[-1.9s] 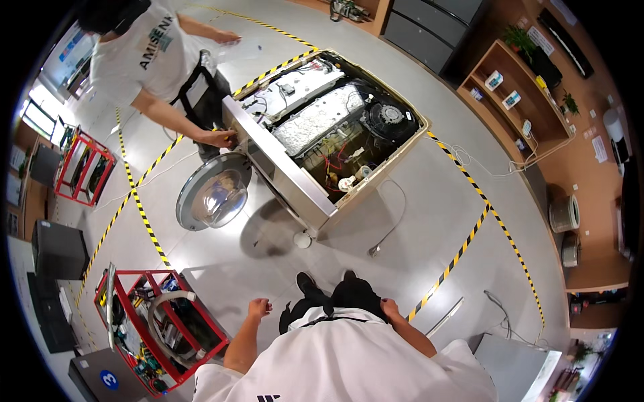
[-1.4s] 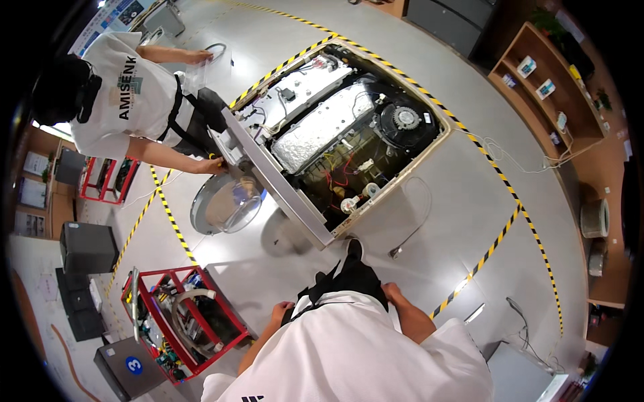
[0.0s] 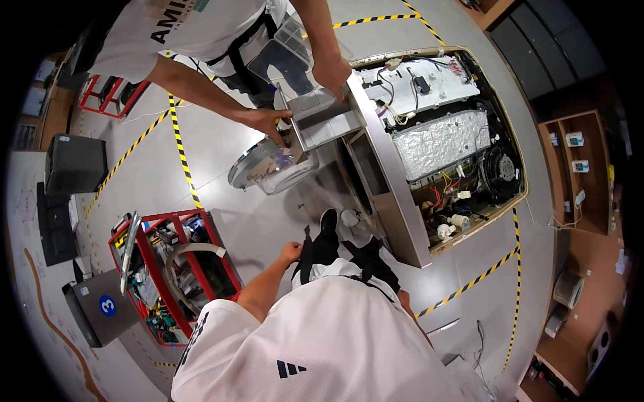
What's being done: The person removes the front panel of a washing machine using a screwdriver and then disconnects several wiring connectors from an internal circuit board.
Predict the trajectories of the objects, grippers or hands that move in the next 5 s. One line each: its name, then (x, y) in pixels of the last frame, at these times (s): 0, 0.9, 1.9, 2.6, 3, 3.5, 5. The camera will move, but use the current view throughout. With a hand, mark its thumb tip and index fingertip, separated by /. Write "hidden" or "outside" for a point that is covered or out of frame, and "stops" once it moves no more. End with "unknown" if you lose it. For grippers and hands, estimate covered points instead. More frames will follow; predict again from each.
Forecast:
yellow and black screwdriver: hidden hidden (394, 288) (383, 290) (385, 290) (392, 293) (434, 223)
left hand: (301, 246)/(303, 248) (310, 239)/(310, 240) (379, 183)/(361, 179) (399, 173)/(387, 185) (393, 176)/(383, 186) (397, 177)/(367, 179) (384, 178)/(367, 179)
right hand: (396, 288)/(394, 291) (382, 294)/(379, 297) (398, 288)/(392, 292) (388, 292)/(378, 297) (388, 291)/(379, 296) (400, 294)/(391, 295) (420, 234)/(427, 239)

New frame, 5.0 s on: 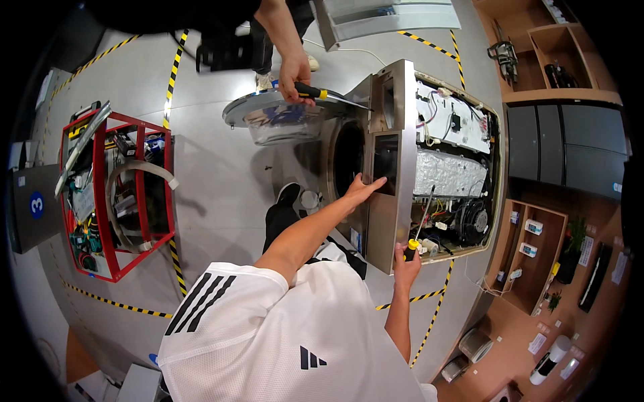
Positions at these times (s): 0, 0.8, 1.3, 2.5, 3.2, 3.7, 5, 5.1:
yellow and black screwdriver: (416, 239) (412, 235) (404, 234) (417, 235) (392, 255) (356, 267) (307, 235) (308, 234)
round washing machine door: (282, 113) (282, 113) (282, 113) (282, 113) (282, 113) (282, 113) (309, 151) (311, 153)
left hand: (384, 180)/(360, 173) (379, 178)/(362, 175) (367, 180)/(354, 179) (322, 197)/(317, 196) (239, 189)/(231, 184) (226, 127)/(214, 108) (272, 173)/(277, 165) (272, 173)/(277, 166)
right hand: (400, 244)/(403, 251) (396, 244)/(398, 250) (392, 243)/(395, 246) (403, 243)/(414, 241) (372, 258)/(373, 259) (337, 270)/(337, 272) (287, 227)/(286, 232) (287, 225)/(287, 230)

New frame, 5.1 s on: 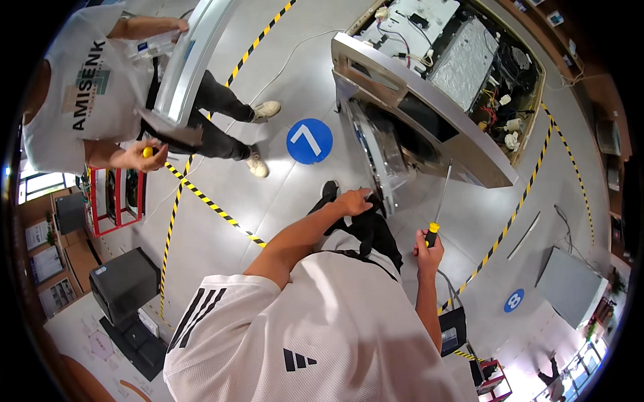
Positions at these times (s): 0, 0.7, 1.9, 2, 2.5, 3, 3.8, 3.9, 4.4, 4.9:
yellow and black screwdriver: (437, 221) (352, 164) (315, 109) (315, 106) (321, 104) (319, 104) (317, 98) (313, 103) (366, 130) (375, 132)
round washing machine door: (374, 158) (396, 139) stops
left hand: (370, 205)/(367, 195) (359, 124)/(367, 133) (338, 82)/(339, 92) (337, 79)/(338, 89) (345, 77)/(343, 86) (332, 66)/(338, 65) (342, 48)/(358, 41) (342, 47)/(357, 41) (342, 45)/(353, 41) (342, 45)/(352, 40)
right hand: (419, 231)/(422, 233) (341, 176)/(341, 183) (296, 121)/(313, 125) (301, 118)/(311, 120) (310, 113)/(321, 117) (304, 118)/(316, 120) (302, 112)/(314, 115) (302, 118)/(310, 120) (349, 141)/(359, 146) (359, 143)/(371, 147)

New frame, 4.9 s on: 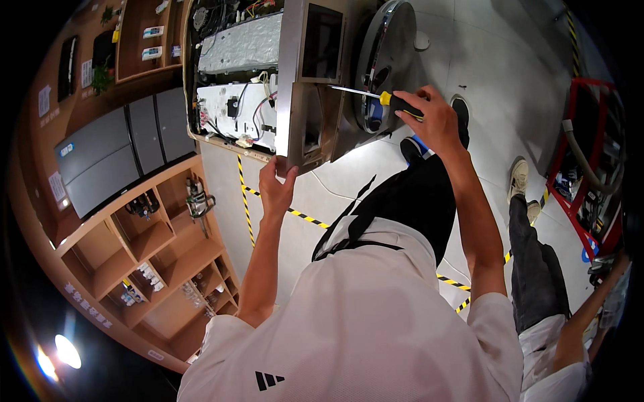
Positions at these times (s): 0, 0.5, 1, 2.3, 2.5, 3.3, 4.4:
yellow and black screwdriver: (378, 96) (379, 93) (410, 124) (451, 107) (445, 89) (432, 123) (410, 145)
left hand: (295, 168)/(286, 161) (295, 168)/(283, 159) (299, 156)/(274, 148) (292, 129)/(260, 106) (290, 134)/(260, 112) (295, 126)/(268, 102) (311, 136)/(284, 114)
right hand: (401, 112)/(400, 94) (401, 109)/(399, 93) (432, 135)/(424, 134) (464, 119)/(459, 112) (459, 101)/(452, 92) (446, 126)/(440, 122) (424, 142)/(420, 139)

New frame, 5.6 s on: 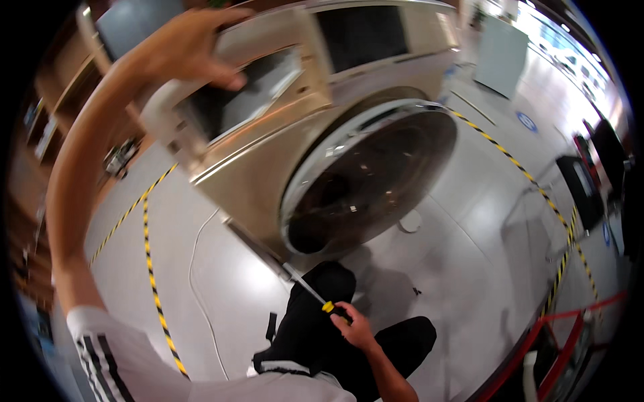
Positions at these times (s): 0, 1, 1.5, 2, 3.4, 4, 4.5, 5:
yellow and black screwdriver: (322, 300) (386, 368) (578, 182) (523, 49) (462, 51) (457, 20) (459, 17) (469, 18)
washing machine front control panel: (332, 55) (332, 55) (332, 55) (381, 54) (414, 23) (385, 83) (398, 74) (409, 72)
left hand: (229, 72)/(254, 14) (249, 106)/(253, 65) (251, 105)/(237, 80) (274, 95)/(257, 69) (433, 42)/(413, 31) (439, 32)/(407, 17) (256, 78)/(286, 149) (276, 90)/(297, 109)
right hand: (332, 318)/(337, 306) (434, 392)/(399, 393) (599, 218)/(571, 221) (525, 75)/(532, 86) (471, 65)/(463, 64) (452, 34)/(457, 54) (456, 32)/(457, 48) (472, 37)/(475, 51)

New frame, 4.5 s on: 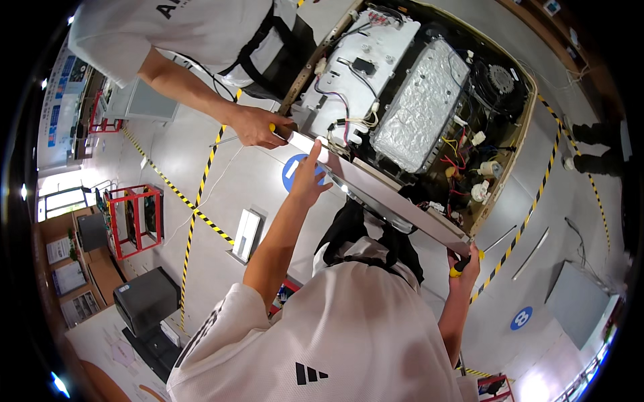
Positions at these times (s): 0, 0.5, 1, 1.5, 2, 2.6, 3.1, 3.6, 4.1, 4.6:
yellow and black screwdriver: (482, 252) (476, 263) (475, 265) (478, 271) (472, 275) (469, 276) (476, 142) (438, 95) stops
washing machine front control panel: (380, 196) (370, 204) (367, 207) (365, 213) (360, 218) (353, 215) (349, 209) (342, 207) (345, 199) (354, 201)
left hand: (315, 144)/(316, 157) (315, 156)/(325, 159) (308, 163)/(312, 161) (296, 174)/(305, 171) (298, 183)/(302, 176) (298, 191)/(301, 180) (302, 194)/(304, 180) (304, 191)/(304, 177) (303, 180)/(306, 168) (302, 181)/(308, 166)
right hand: (475, 244)/(470, 242) (466, 259)/(462, 258) (462, 265)/(460, 265) (465, 272)/(461, 270) (457, 279)/(457, 277) (458, 276)/(452, 273) (472, 160)/(480, 150) (437, 115)/(450, 102) (452, 163)/(459, 153) (438, 219)/(443, 207)

